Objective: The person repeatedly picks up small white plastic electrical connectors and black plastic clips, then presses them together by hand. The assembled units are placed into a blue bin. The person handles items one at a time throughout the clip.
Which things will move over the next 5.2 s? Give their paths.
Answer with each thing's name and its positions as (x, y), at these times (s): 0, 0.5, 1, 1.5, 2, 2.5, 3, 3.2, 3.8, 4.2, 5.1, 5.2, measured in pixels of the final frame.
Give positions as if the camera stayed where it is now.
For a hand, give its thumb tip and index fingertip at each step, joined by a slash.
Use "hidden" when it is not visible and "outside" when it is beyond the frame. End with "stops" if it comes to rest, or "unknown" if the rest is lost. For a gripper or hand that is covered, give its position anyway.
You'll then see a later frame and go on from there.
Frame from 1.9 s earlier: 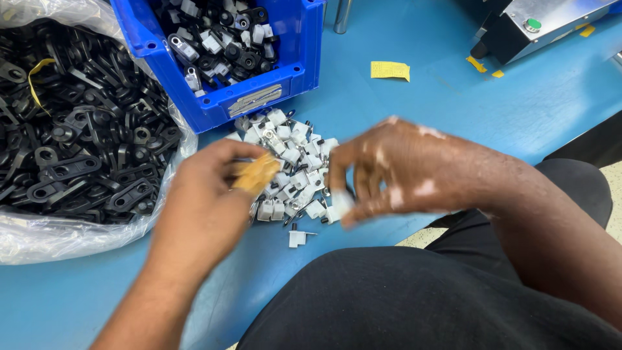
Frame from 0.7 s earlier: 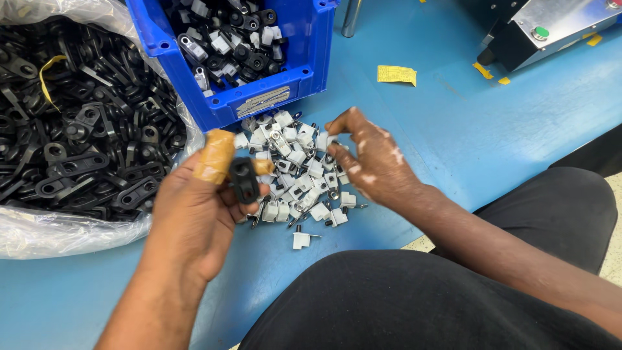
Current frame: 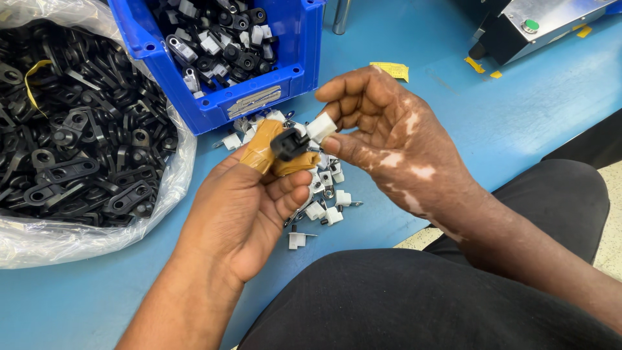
black plastic clip: (289, 144) (313, 140) (308, 98) (323, 152) (337, 116) (255, 143) (165, 172) (115, 189) (111, 199) (109, 205) (202, 174) (230, 159)
white connector with metal tab: (320, 127) (329, 120) (324, 93) (343, 112) (377, 86) (298, 143) (130, 236) (102, 222) (83, 270) (104, 273) (189, 232) (209, 217)
left hand: (269, 149)/(288, 137) (298, 125)/(308, 117) (297, 139)/(293, 79) (315, 116)/(314, 99) (313, 108)/(311, 81) (243, 145)/(223, 113) (119, 186)/(71, 148) (109, 240)/(50, 179) (91, 222)/(48, 179) (108, 211)/(90, 180) (170, 177)/(175, 146) (189, 175)/(190, 138)
right hand: (326, 143)/(325, 105) (341, 134)/(331, 106) (330, 120)/(332, 73) (332, 134)/(353, 90) (348, 111)/(380, 66) (273, 160)/(291, 120) (143, 215)/(143, 176) (138, 206)/(139, 171) (114, 241)/(122, 197) (117, 275)/(138, 217) (202, 247)/(234, 146) (214, 238)/(249, 125)

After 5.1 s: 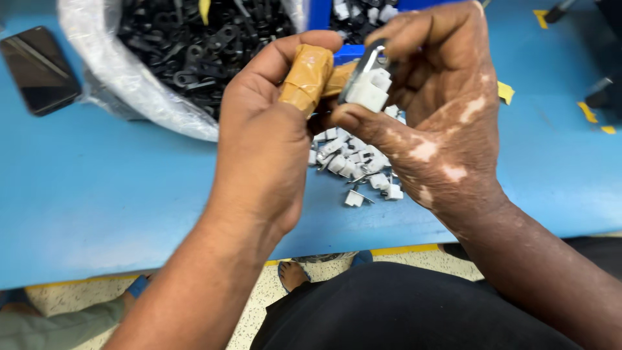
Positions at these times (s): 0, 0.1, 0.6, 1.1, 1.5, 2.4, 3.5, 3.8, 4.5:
black plastic clip: (362, 66) (388, 62) (409, 69) hidden hidden hidden hidden hidden hidden
white connector with metal tab: (368, 88) (384, 84) (411, 84) hidden hidden hidden hidden hidden hidden
black plastic clip: hidden hidden hidden hidden (258, 63) (380, 85) (438, 50) (437, 57) (433, 62)
white connector with metal tab: hidden hidden hidden hidden hidden (412, 55) (466, 11) (468, 14) (464, 19)
left hand: (328, 63)/(340, 39) (340, 69)/(352, 39) (368, 84)/(384, 77) (212, 71)/(210, 49) (244, 69)/(232, 53) (363, 63)/(375, 62) (417, 21)/(424, 20) (422, 22)/(424, 26) (416, 27)/(422, 32)
right hand: (346, 123)/(406, 46) (357, 119)/(425, 32) (385, 107)/(425, 33) (446, 58)/outside (334, 144)/(349, 131) (410, 60)/(408, 32) (461, 48)/outside (461, 51)/outside (456, 51)/outside

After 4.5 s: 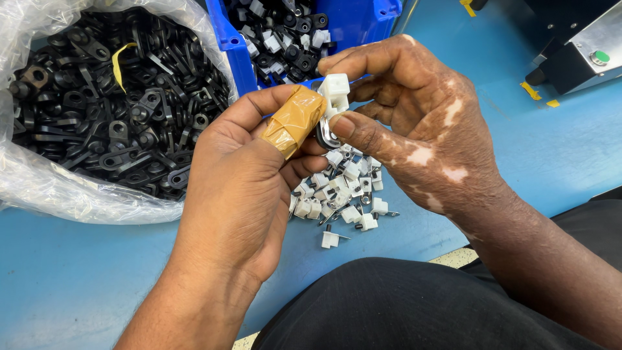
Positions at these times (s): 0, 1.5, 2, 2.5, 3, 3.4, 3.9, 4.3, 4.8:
black plastic clip: (324, 131) hidden (342, 81) (329, 78) (347, 102) (352, 108) (317, 42) hidden hidden
white connector with metal tab: (334, 95) (345, 101) (394, 78) (366, 95) (342, 140) (348, 138) (307, 46) hidden hidden
left hand: (299, 103)/(311, 100) (308, 102)/(295, 82) (309, 93)/(303, 69) (313, 91)/(296, 45) (324, 115)/(315, 74) (319, 141)/(317, 88) (224, 163)/(240, 163) (85, 141)/(68, 130) (90, 139)/(62, 126)
right hand: (334, 127)/(337, 73) (336, 127)/(372, 76) (362, 103)/(371, 84) (337, 120)/(350, 80) (315, 183)/(359, 112) (323, 182)/(370, 121) (314, 96)/(329, 35) (317, 119)/(332, 55) (308, 169)/(315, 119)

